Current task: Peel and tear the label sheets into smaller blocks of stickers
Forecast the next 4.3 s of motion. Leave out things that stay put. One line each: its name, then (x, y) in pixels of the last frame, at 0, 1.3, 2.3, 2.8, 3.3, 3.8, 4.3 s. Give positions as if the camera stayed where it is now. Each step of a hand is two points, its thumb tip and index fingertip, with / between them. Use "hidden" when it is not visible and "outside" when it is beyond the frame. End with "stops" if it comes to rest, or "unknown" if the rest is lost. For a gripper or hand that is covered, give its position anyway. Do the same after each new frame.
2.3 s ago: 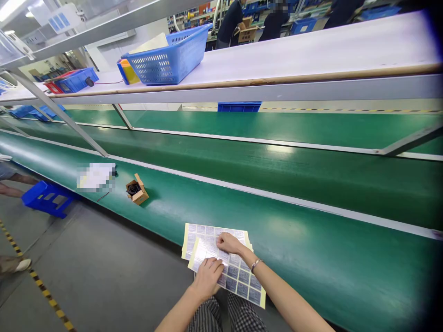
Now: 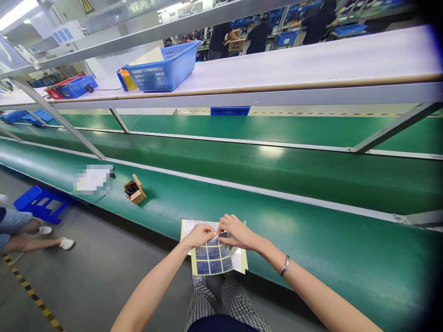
large label sheet section with a one-sticker tab: (213, 255) (210, 253) (209, 251) (222, 248) (222, 248) (219, 253) (219, 253)
left hand: (217, 234)/(216, 238) (219, 246)/(208, 241) (218, 238)/(213, 229) (214, 233)/(212, 227) (217, 233)/(216, 222) (216, 230)/(215, 218) (218, 230)/(216, 217)
right hand: (218, 238)/(220, 237) (222, 245)/(226, 246) (223, 246)/(224, 246) (220, 233)/(225, 239) (222, 236)/(224, 241) (223, 237)/(223, 237) (225, 237)/(228, 243)

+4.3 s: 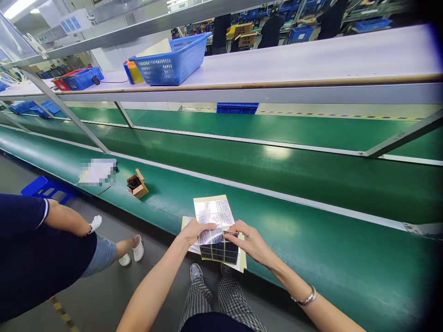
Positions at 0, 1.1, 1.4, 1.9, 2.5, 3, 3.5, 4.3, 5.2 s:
large label sheet section with a one-sticker tab: (219, 249) (222, 241) (227, 250) (227, 249) (230, 245) stops
small block of eight stickers: hidden (211, 211) (208, 212) (197, 206) (191, 203) (205, 216) (209, 223) (211, 219) (232, 193)
left hand: (219, 227)/(217, 215) (218, 225)/(215, 216) (216, 222)/(213, 214) (205, 213)/(201, 208) (199, 208)/(198, 202) (195, 209)/(200, 206) (197, 212)/(202, 210) (204, 220)/(208, 216) (224, 191)/(225, 192)
right hand: (225, 234)/(228, 241) (226, 240)/(224, 236) (225, 236)/(222, 237) (227, 237)/(225, 237) (213, 201)/(209, 201) (210, 196)/(211, 204) (210, 199)/(214, 208) (215, 205)/(217, 204) (234, 183)/(234, 172)

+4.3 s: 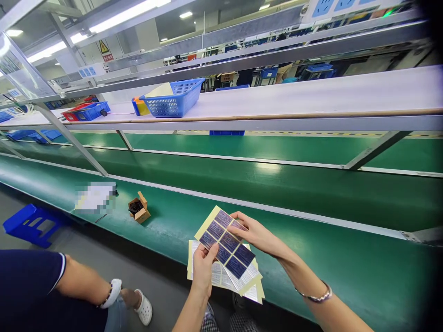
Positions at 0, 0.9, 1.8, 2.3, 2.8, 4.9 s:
small block of eight stickers: (224, 242) (240, 214) (190, 174) (203, 136) hidden (195, 113)
left hand: (217, 243)/(219, 239) (233, 211)/(233, 212) (180, 177)/(184, 175) (154, 115)/(150, 99) (165, 101)/(163, 99) unknown
right hand: (228, 226)/(228, 225) (241, 202)/(239, 191) (201, 174)/(204, 181) (210, 138)/(215, 141) unknown

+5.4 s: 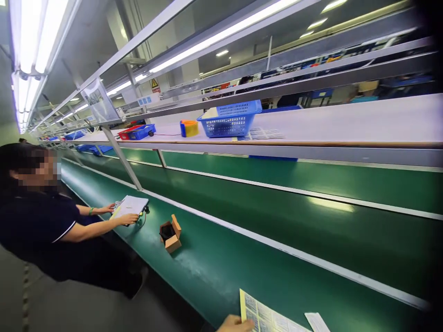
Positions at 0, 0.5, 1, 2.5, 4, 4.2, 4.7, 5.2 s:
stack of yellow-backed label sheets: (267, 322) (246, 310) (211, 296) (244, 288) (222, 326) (222, 329) (226, 320) (231, 314)

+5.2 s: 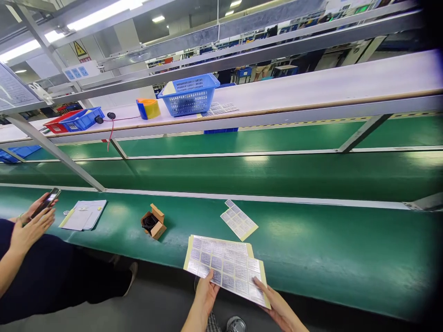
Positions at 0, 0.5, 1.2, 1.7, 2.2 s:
stack of yellow-backed label sheets: (223, 263) (223, 248) stops
full silver label sheet: (226, 272) (247, 286) (252, 286) (255, 284) (250, 274)
left hand: (213, 269)/(212, 265) (209, 258)/(210, 255) (219, 287)/(209, 257) (222, 282)/(212, 254) (214, 268)/(208, 251)
right hand: (254, 279)/(249, 282) (281, 292)/(275, 296) (286, 295)/(276, 296) (292, 297)/(280, 295) (291, 288)/(276, 283)

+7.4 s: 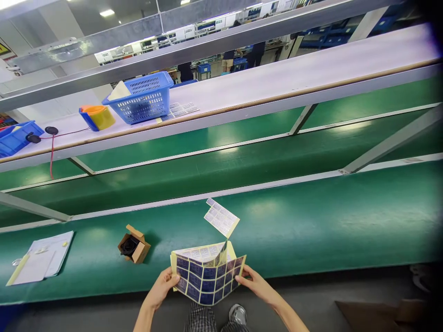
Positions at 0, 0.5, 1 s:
stack of yellow-backed label sheets: (206, 255) (206, 255) (193, 269)
full silver label sheet: (208, 281) (212, 272) (196, 277)
left hand: (180, 275)/(186, 271) (179, 275)/(176, 280) (174, 275)/(169, 281)
right hand: (236, 276)/(230, 267) (232, 262)/(229, 262) (221, 266)/(219, 262)

